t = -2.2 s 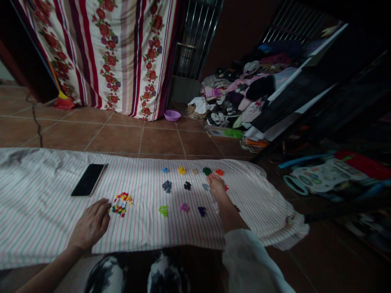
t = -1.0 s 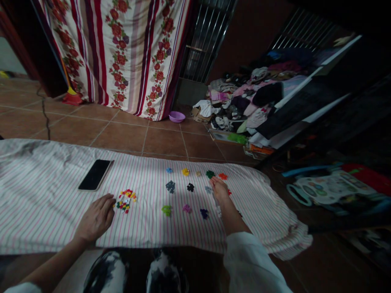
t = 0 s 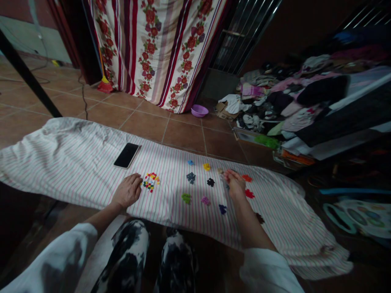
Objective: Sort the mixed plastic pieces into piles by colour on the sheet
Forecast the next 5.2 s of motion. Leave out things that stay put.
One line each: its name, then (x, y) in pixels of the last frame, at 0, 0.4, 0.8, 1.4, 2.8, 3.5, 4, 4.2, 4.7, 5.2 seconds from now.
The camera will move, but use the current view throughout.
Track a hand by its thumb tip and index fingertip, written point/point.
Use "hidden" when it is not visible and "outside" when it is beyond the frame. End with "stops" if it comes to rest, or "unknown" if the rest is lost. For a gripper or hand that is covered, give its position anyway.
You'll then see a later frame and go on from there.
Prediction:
small yellow plastic piece: hidden (158, 179) (158, 181) (161, 185) (202, 170) (212, 166) (210, 164) (210, 164) (209, 163) hidden

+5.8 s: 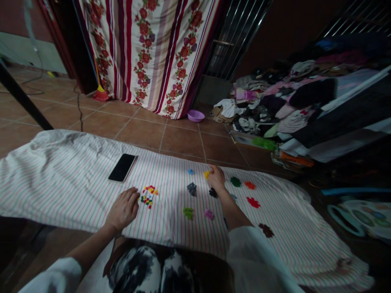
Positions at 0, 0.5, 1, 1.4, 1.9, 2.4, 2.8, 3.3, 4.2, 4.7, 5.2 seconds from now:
small yellow plastic piece: hidden hidden hidden hidden hidden hidden (155, 190) (158, 188) (167, 183) (194, 179) (215, 176)
right hand: (212, 172)/(208, 167) (164, 189)/(158, 185) (158, 194)/(153, 190) (155, 195)/(153, 191) (155, 195)/(153, 191) (157, 192)/(153, 189) (156, 192)/(155, 190) (158, 190)/(156, 188) (168, 184)/(166, 183) unknown

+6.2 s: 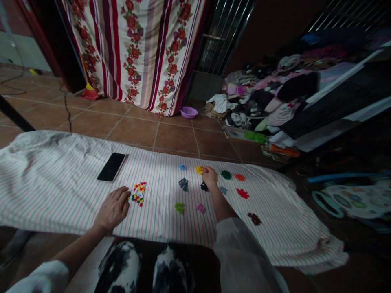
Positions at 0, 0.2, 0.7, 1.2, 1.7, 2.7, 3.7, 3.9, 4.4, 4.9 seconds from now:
small yellow plastic piece: hidden hidden hidden hidden hidden (144, 188) (147, 187) (149, 187) (172, 177) (198, 171)
right hand: (206, 171)/(202, 168) (205, 171)/(201, 169) (202, 170)/(198, 166) (152, 183)/(149, 187) (145, 192)/(140, 191) (146, 191)/(144, 192) (147, 191)/(145, 190) (150, 190)/(148, 188) (172, 180)/(169, 178) (199, 173)/(196, 169)

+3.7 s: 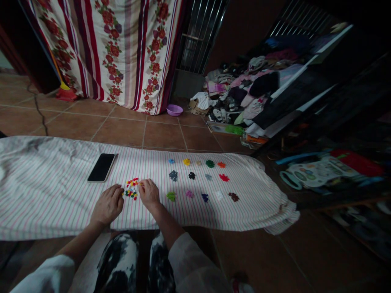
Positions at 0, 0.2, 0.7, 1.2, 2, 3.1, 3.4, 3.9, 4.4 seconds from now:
small yellow plastic piece: (139, 182) (142, 182) (162, 170) (186, 163) (190, 161) hidden hidden hidden hidden
right hand: (140, 185)/(138, 185) (143, 184)/(140, 183) (163, 173)/(159, 171) (187, 165)/(184, 161) (190, 163)/(187, 159) unknown

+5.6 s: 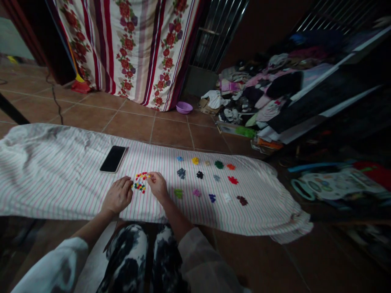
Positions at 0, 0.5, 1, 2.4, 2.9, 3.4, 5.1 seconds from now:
small yellow plastic piece: (148, 175) (154, 171) (164, 171) (200, 161) (198, 159) hidden hidden
right hand: (148, 179)/(147, 176) (154, 174)/(152, 171) (163, 172)/(162, 169) (202, 161)/(199, 158) (200, 159)/(196, 155) unknown

